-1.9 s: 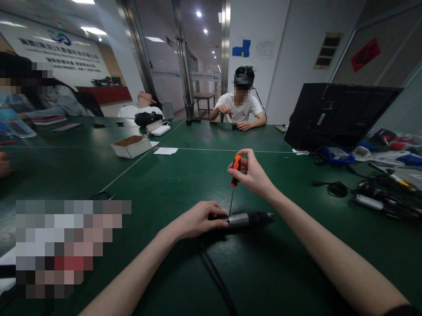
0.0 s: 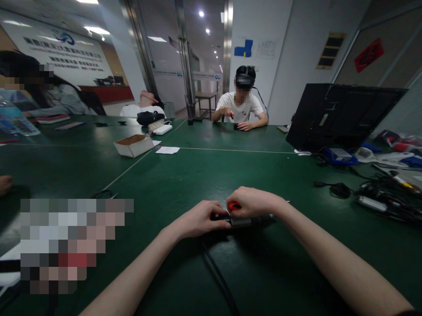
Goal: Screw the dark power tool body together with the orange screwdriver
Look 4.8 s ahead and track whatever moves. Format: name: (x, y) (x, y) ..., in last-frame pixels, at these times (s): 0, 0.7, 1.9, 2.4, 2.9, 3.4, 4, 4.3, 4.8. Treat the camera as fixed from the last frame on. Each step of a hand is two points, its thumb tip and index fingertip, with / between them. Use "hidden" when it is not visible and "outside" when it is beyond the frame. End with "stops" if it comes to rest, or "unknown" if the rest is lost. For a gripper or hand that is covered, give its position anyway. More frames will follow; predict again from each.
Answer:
orange-handled screwdriver: (235, 207) (243, 198) (236, 213) (269, 238) (395, 263) outside (327, 226) (267, 227) (273, 213)
black and silver corded power tool: (242, 222) (243, 225) (244, 246) (252, 241) (365, 246) (411, 230) outside stops
left hand: (231, 226)/(231, 225) (228, 241)/(231, 225) (221, 258)/(235, 240) (232, 248)/(239, 230) (229, 209)/(229, 210) (226, 207)/(226, 210) (223, 210)/(223, 213) stops
right hand: (233, 215)/(233, 216) (239, 209)/(240, 204) (233, 218)/(233, 219) (264, 253)/(259, 240) (380, 258)/(374, 252) (421, 237)/outside (331, 224)/(324, 212) (263, 227)/(265, 228) (249, 204)/(242, 203)

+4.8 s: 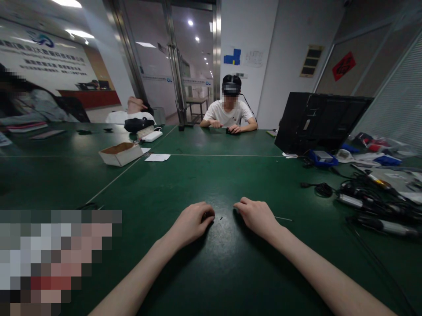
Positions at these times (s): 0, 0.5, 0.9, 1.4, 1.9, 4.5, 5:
orange-handled screwdriver: (264, 216) (251, 216) (249, 218) (250, 219) (252, 220) hidden (412, 232)
left hand: (214, 217)/(215, 219) (212, 219)/(215, 220) (217, 220)/(218, 222) (220, 217)/(221, 220) (222, 219)/(222, 222) stops
right hand: (241, 209)/(234, 208) (227, 217)/(223, 217) stops

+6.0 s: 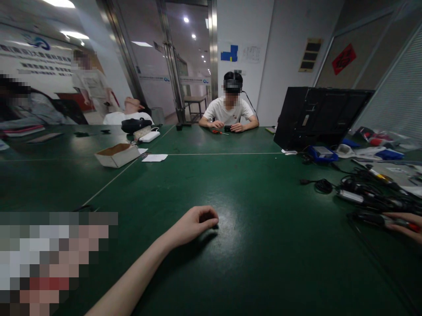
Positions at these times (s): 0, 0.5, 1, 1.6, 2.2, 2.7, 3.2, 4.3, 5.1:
orange-handled screwdriver: (413, 227) (344, 225) (256, 233) (246, 231) (230, 190) (231, 202) (217, 211) (217, 216) (214, 225)
black and silver corded power tool: (389, 222) (325, 223) (241, 237) (218, 239) (224, 239) (224, 240) (222, 240) stops
left hand: (219, 221)/(218, 224) (219, 221)/(218, 223) (218, 224)/(218, 220) (216, 252)/(215, 234) (215, 250)/(216, 233) stops
right hand: (391, 223)/(385, 219) (328, 225)/(320, 218) (243, 242)/(242, 232) (216, 246)/(220, 236) (218, 190)/(223, 173) (209, 218)/(224, 201) (207, 224)/(211, 211) (207, 224)/(212, 217) (203, 235)/(206, 223)

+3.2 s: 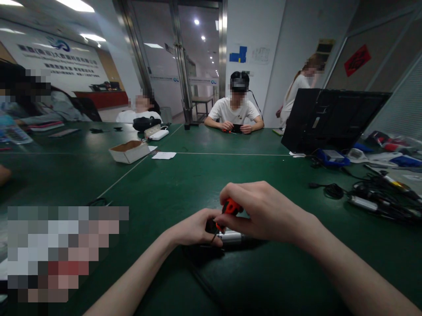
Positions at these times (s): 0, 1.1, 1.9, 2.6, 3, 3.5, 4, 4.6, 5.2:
orange-handled screwdriver: (229, 209) (228, 213) (225, 222) (226, 221) (230, 223) stops
right hand: (220, 221)/(223, 208) (219, 220)/(224, 214) (215, 231)/(218, 219) (224, 227)/(224, 222) (226, 226)/(231, 221) (225, 228)/(225, 221) (229, 230)/(228, 227) stops

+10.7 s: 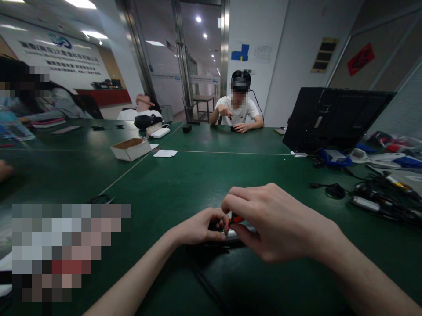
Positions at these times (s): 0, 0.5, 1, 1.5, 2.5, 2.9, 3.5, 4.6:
orange-handled screwdriver: (236, 219) (236, 220) (230, 227) (227, 229) (228, 223) stops
black and silver corded power tool: (231, 237) (231, 240) (229, 244) (227, 245) (229, 241) stops
right hand: (237, 229)/(235, 223) (229, 226)/(237, 222) (223, 232)/(229, 225) (223, 237)/(226, 227) (231, 228)/(231, 225) (234, 229)/(231, 224) stops

